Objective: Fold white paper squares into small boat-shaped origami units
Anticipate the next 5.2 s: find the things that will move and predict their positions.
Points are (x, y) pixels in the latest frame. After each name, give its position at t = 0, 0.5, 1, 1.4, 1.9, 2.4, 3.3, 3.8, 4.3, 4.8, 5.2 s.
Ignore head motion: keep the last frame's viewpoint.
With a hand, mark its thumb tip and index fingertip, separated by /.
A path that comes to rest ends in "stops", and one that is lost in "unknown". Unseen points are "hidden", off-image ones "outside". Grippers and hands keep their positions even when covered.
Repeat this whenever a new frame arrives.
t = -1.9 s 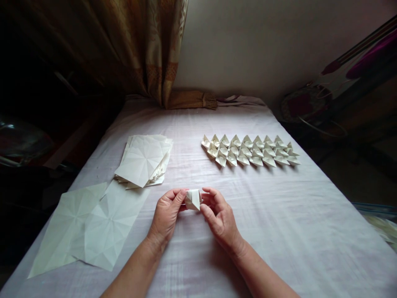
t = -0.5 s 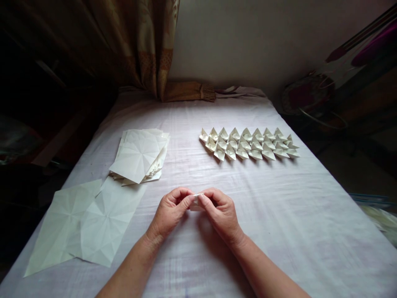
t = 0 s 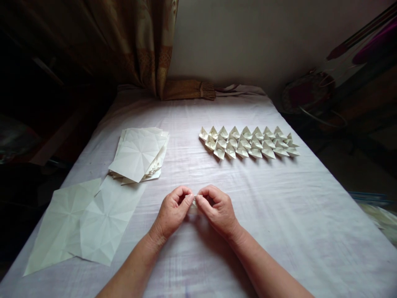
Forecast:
small folded white paper piece: (194, 202) (192, 194) (190, 191) (190, 192) (189, 191) (196, 196) (195, 197) (196, 193) (195, 195) (192, 202) (190, 202)
left hand: (196, 196)/(191, 200) (187, 192)/(185, 177) (190, 212)/(196, 197) (190, 215)/(195, 197) (190, 215)/(196, 197) (188, 216)/(195, 201) (188, 203)/(195, 191) (191, 199)/(193, 187) (185, 192)/(191, 184) (191, 206)/(191, 191) (191, 209)/(186, 205)
right hand: (199, 196)/(199, 203) (201, 191)/(200, 196) (201, 189)/(201, 192) (198, 194)/(191, 183) (198, 196)/(193, 184) (204, 207)/(199, 192) (203, 216)/(196, 204) (203, 218)/(196, 203) (200, 211)/(201, 192) (201, 226)/(198, 205) (198, 219)/(194, 202)

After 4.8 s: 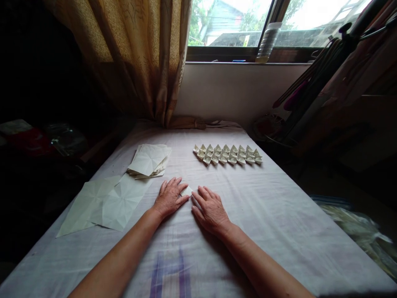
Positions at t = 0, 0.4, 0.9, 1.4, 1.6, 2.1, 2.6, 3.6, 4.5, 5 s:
left hand: (186, 195)/(187, 186) (186, 196)/(182, 193) (185, 199)/(188, 194) (185, 211)/(188, 196) (185, 212)/(188, 196) (185, 211)/(188, 195) (184, 209)/(187, 195) (183, 208)/(187, 194) stops
right hand: (193, 207)/(191, 194) (191, 203)/(189, 192) (190, 198)/(188, 188) (185, 193)/(183, 185) (186, 192)/(185, 182) (189, 191)/(185, 183) (193, 199)/(188, 189) (194, 199)/(189, 186) (191, 198)/(185, 189) (192, 197)/(187, 186)

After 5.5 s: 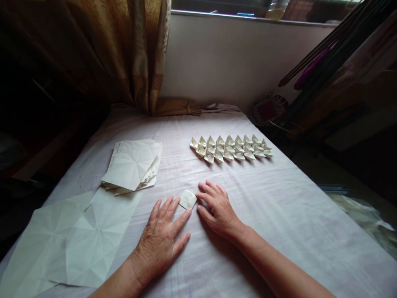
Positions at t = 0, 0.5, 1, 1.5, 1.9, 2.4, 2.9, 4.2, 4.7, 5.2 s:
small folded white paper piece: (188, 199) (197, 198) (194, 205) (196, 207) (195, 208) (192, 209) (189, 203) stops
left hand: (184, 229)/(191, 210) (181, 228)/(189, 208) (186, 231)/(192, 214) (187, 229)/(193, 214) (187, 228)/(197, 215) (189, 217)/(193, 211) (190, 209)/(187, 212) (180, 204)/(179, 207) (181, 203)/(184, 199) (182, 203)/(187, 196)
right hand: (200, 206)/(194, 197) (200, 202)/(195, 203) (198, 218)/(192, 207) (207, 217)/(197, 210) (203, 207)/(196, 197) (201, 210)/(193, 203) (199, 205)/(194, 204) (194, 198)/(198, 202) (194, 197)/(197, 200) (189, 201)/(193, 197)

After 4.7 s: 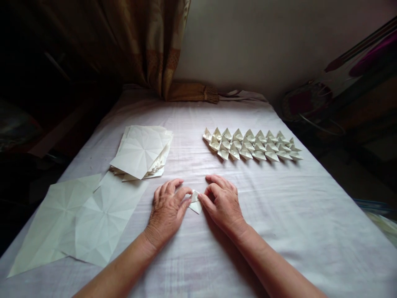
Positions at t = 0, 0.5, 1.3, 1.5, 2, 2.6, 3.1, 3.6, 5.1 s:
small folded white paper piece: (195, 202) (196, 202) (197, 203) (198, 204) (207, 195) (195, 206) stops
left hand: (187, 199)/(191, 195) (188, 199)/(195, 192) (191, 196)/(195, 194) (190, 197)/(196, 195) (208, 197)/(198, 198) (186, 209)/(190, 209) (186, 213)/(186, 214) (186, 206)/(186, 210) (187, 209)/(193, 200)
right hand: (201, 194)/(205, 199) (196, 197)/(201, 194) (215, 193)/(210, 194) (215, 193)/(210, 193) (206, 202)/(205, 196) (200, 209)/(199, 212) (202, 208)/(200, 209) (201, 201)/(203, 205) (197, 203)/(200, 200)

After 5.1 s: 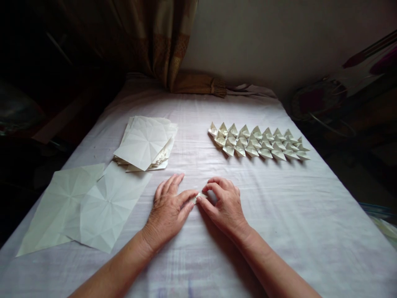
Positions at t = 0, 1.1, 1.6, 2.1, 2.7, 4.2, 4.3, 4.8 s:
small folded white paper piece: (200, 197) (199, 196) (203, 195) stops
left hand: (190, 201)/(196, 193) (193, 200)/(196, 193) (195, 198)/(199, 197) (200, 198)/(201, 192) (203, 195)/(201, 194) (204, 201)/(206, 198) stops
right hand: (200, 196)/(203, 193) (211, 193)/(206, 193) (210, 198)/(206, 193) (210, 195)/(208, 196) (212, 197)/(209, 197) (214, 197)/(212, 205) (216, 198)/(213, 204) (217, 194)/(213, 205)

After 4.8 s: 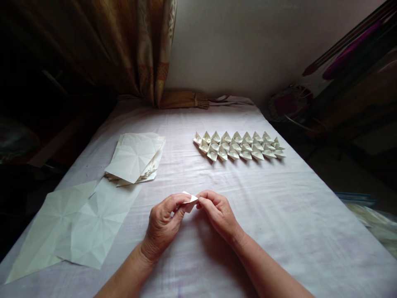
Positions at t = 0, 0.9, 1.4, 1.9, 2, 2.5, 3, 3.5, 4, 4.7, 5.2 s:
small folded white paper piece: (190, 201) (189, 201) (189, 200) (189, 198) (188, 200) (189, 201) (185, 200) (182, 198) (180, 174) (178, 175) (178, 177)
left hand: (187, 204)/(191, 203) (188, 200)/(187, 199) (184, 200)/(184, 200) (181, 200)/(186, 198) (181, 200)/(185, 200) (185, 201)/(187, 202) (187, 202)/(185, 198) (188, 201)/(183, 200) (186, 175)/(182, 176) (179, 169)/(178, 177) (171, 167)/(178, 181)
right hand: (200, 198)/(197, 208) (194, 201)/(194, 202) (196, 201)/(191, 199) (196, 200)/(190, 196) (195, 200)/(189, 198) (194, 200)/(190, 200) (195, 198)/(195, 206) (188, 197)/(185, 202) (186, 170)/(184, 177) (183, 172)/(182, 182) (184, 174)/(182, 182)

